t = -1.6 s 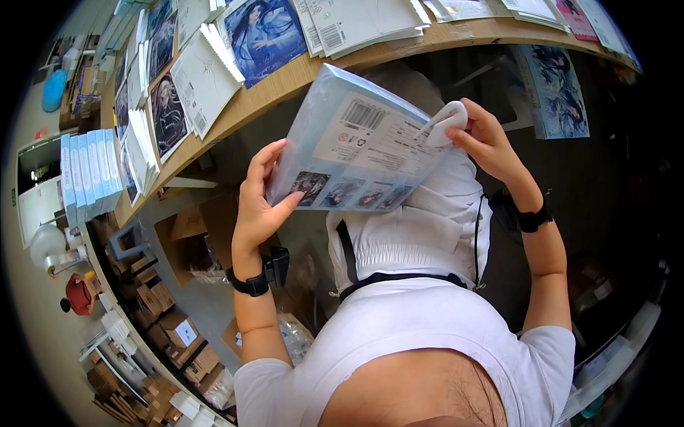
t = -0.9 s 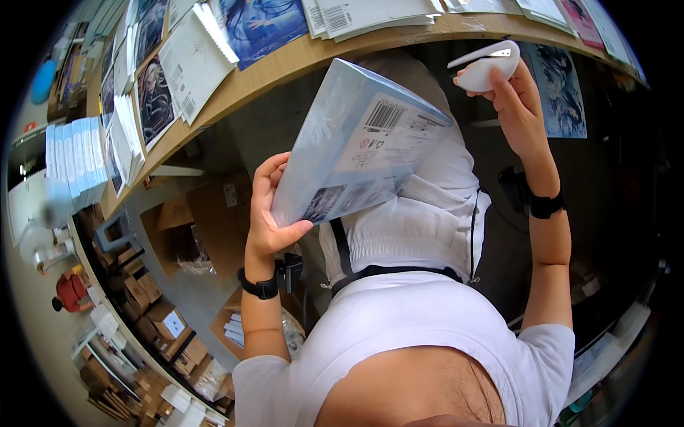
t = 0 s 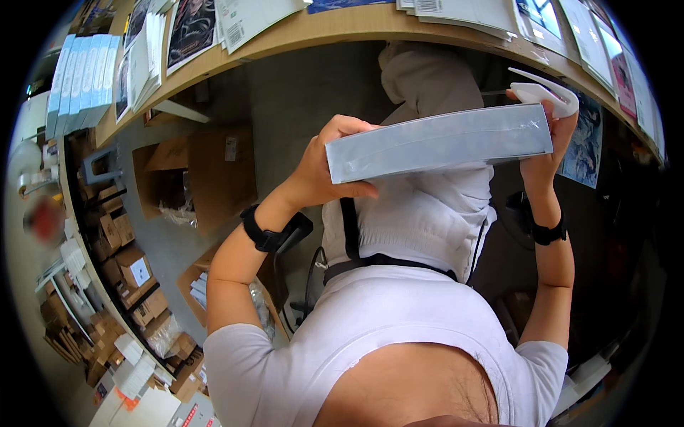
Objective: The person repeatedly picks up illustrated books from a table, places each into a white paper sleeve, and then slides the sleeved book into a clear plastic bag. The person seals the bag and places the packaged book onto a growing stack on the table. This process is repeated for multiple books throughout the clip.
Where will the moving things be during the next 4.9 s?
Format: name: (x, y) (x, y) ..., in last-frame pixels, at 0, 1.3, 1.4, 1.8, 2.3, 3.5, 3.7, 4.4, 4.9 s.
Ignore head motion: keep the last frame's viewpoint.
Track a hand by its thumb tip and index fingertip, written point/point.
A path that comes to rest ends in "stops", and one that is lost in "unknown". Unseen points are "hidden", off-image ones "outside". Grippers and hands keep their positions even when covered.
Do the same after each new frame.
light blue illustrated shrink-wrapped box: (438, 144) (424, 127) (420, 128) (423, 122) (421, 120) (420, 117) (422, 118) (414, 125) (416, 122)
small white handheld cutter: (547, 94) (480, 175) (478, 177) (472, 160) hidden hidden hidden hidden hidden
left hand: (378, 198)/(369, 130) (435, 158)/(462, 120) (433, 159)/(460, 120) (435, 150)/(459, 115) (430, 147)/(451, 116) (431, 140)/(454, 124) (434, 138)/(454, 123) (427, 158)/(453, 131) (426, 155)/(452, 126)
right hand: (544, 105)/(545, 85) (474, 179)/(474, 159) (470, 180)/(471, 159) (463, 167)/(469, 142) (463, 163)/(460, 140) (468, 171)/(456, 155) (468, 168)/(461, 153) (470, 174)/(453, 150) (459, 171)/(466, 156)

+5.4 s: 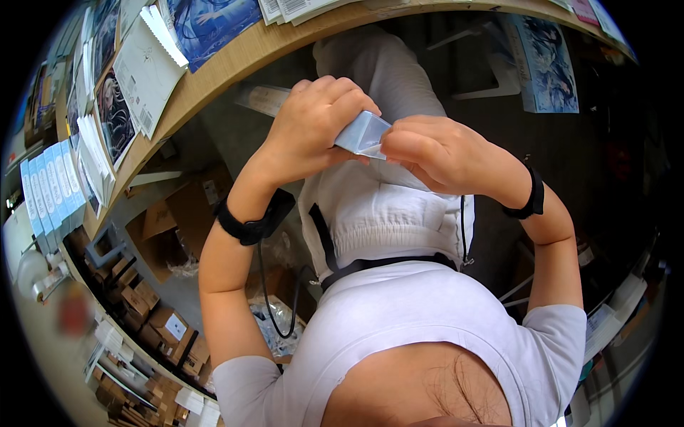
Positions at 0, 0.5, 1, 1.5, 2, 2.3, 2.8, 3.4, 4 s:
light blue illustrated shrink-wrapped box: (337, 128) (339, 121) (344, 114) (296, 130) (278, 113) (285, 117) (311, 140) (314, 139) (316, 122)
small white handheld cutter: hidden (395, 156) hidden hidden hidden hidden hidden hidden (403, 125)
left hand: (359, 144)/(370, 115) (356, 137)/(368, 107) (370, 136)/(378, 90) (378, 116)/(352, 70) (378, 81)/(346, 46) (389, 88)/(354, 52) (382, 131)/(369, 84) (393, 141)/(386, 95) (381, 133)/(375, 89)
right hand: (396, 162)/(388, 153) (391, 159)/(359, 154) (403, 141)/(384, 133) (409, 112)/(360, 77) (410, 80)/(364, 56) (415, 82)/(385, 48) (418, 121)/(412, 104) (424, 139)/(424, 132) (411, 136)/(413, 133)

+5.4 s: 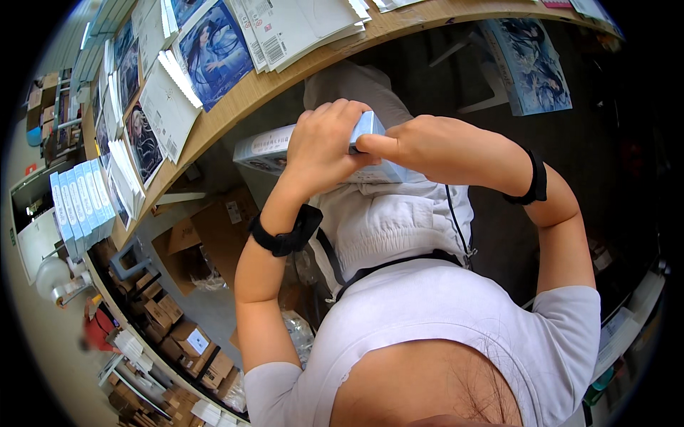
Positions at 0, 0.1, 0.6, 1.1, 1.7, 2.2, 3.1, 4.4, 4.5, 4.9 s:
light blue illustrated shrink-wrapped box: (331, 153) (331, 153) (330, 150) (327, 145) (295, 175) (320, 175) (303, 161) (301, 161) (303, 163) (297, 162)
small white handheld cutter: hidden hidden hidden hidden hidden hidden (354, 128) (313, 139) (314, 140) (324, 131)
left hand: (372, 157)/(367, 117) (372, 157)/(367, 116) (362, 159)/(357, 117) (357, 155)/(353, 115) (331, 174)/(312, 133) (328, 180)/(293, 135) (283, 168)/(263, 136) (258, 188)/(243, 151) (257, 189)/(242, 153) (247, 189)/(239, 154)
right hand: (410, 153)/(379, 146) (411, 154)/(374, 148) (393, 154)/(359, 130) (413, 163)/(388, 148) (410, 159)/(387, 149) (441, 143)/(403, 134) (373, 124)/(345, 119) (324, 136)/(294, 137) (323, 140)/(297, 140) (336, 132)/(305, 125)

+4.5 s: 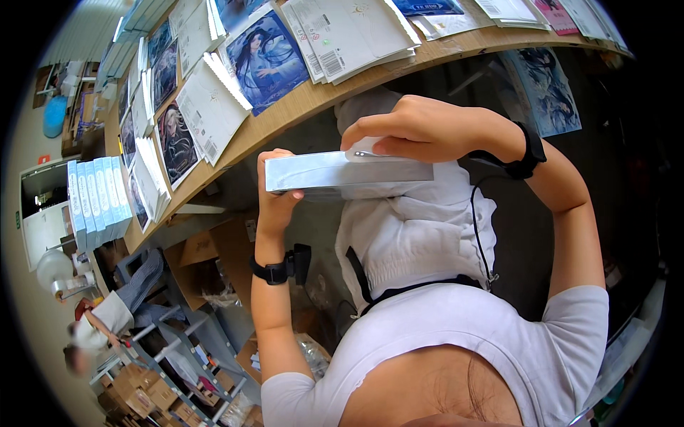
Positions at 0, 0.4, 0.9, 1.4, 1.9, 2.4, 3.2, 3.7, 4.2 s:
light blue illustrated shrink-wrapped box: (348, 175) (341, 174) (341, 174) (342, 175) (342, 174) (349, 178) (341, 200) (359, 178) (358, 182)
small white handheld cutter: (369, 151) (378, 145) (382, 145) (384, 146) (385, 142) (359, 163) (297, 204) (174, 225) (134, 236)
left hand: (304, 196)/(286, 162) (293, 195)/(282, 163) (293, 194)/(283, 161) (296, 194)/(284, 161) (295, 192)/(284, 159) (321, 201)/(296, 161) (346, 181)/(334, 172) (220, 184)/(222, 184) (140, 239)/(143, 239)
right hand: (377, 151)/(352, 149) (388, 145)/(360, 136) (394, 145)/(364, 132) (400, 140)/(372, 128) (405, 132)/(378, 122) (397, 153)/(361, 144) (369, 187)/(324, 158) (441, 182)/(411, 137) (438, 198)/(411, 153)

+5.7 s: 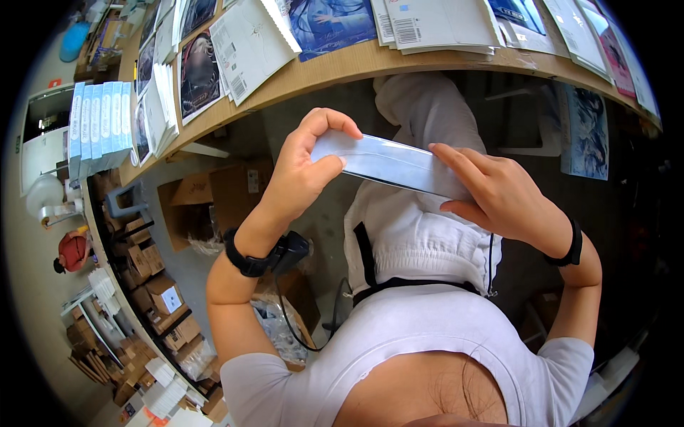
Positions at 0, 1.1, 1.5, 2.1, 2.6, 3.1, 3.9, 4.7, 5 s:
light blue illustrated shrink-wrapped box: (390, 168) (423, 174) (445, 198) (443, 204) (439, 207) (428, 211) (370, 194) (373, 188) (397, 155)
left hand: (336, 168)/(352, 139) (436, 186)/(442, 119) (429, 201)/(453, 141) (409, 176)/(413, 139) (406, 171)/(415, 150) (402, 173)/(422, 160) (294, 147)/(315, 151) (318, 185)/(311, 157) (353, 164)/(337, 136)
right hand: (449, 206)/(439, 152) (469, 162)/(465, 150) (464, 186)/(470, 174) (459, 180)/(457, 163) (452, 168)/(460, 168) (459, 194)/(470, 191) (491, 243)/(496, 241) (541, 203)/(541, 202) (546, 177)/(547, 175)

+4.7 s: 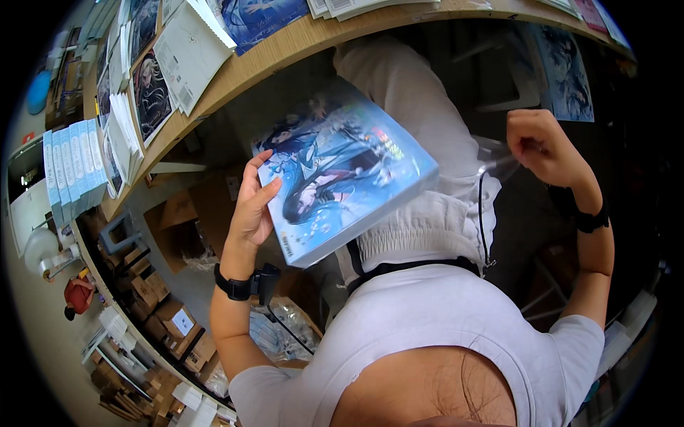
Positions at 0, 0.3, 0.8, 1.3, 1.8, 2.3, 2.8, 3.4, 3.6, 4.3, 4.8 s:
light blue illustrated shrink-wrapped box: (342, 171) (360, 132) (396, 118) (409, 118) (411, 116) (410, 115) (409, 112) (405, 109) (407, 104) (424, 125) (384, 124)
left hand: (282, 180)/(272, 152) (315, 151)/(295, 126) (369, 158)/(351, 118) (369, 157)/(356, 122) (369, 154)/(356, 121) (370, 154)/(357, 122) (370, 153)/(356, 121) (370, 152)/(356, 123) (364, 150)/(351, 120) (374, 137)/(373, 119) (410, 166)/(402, 128)
right hand: (526, 153)/(526, 151) (527, 126)/(527, 123) (455, 124)/(462, 102) (484, 108)/(487, 121) (483, 115)/(490, 126) (507, 127)/(521, 132) (484, 147)/(500, 123) (492, 123)/(498, 118) (490, 116)/(486, 103) (465, 120)/(465, 116) (419, 153)/(410, 127)

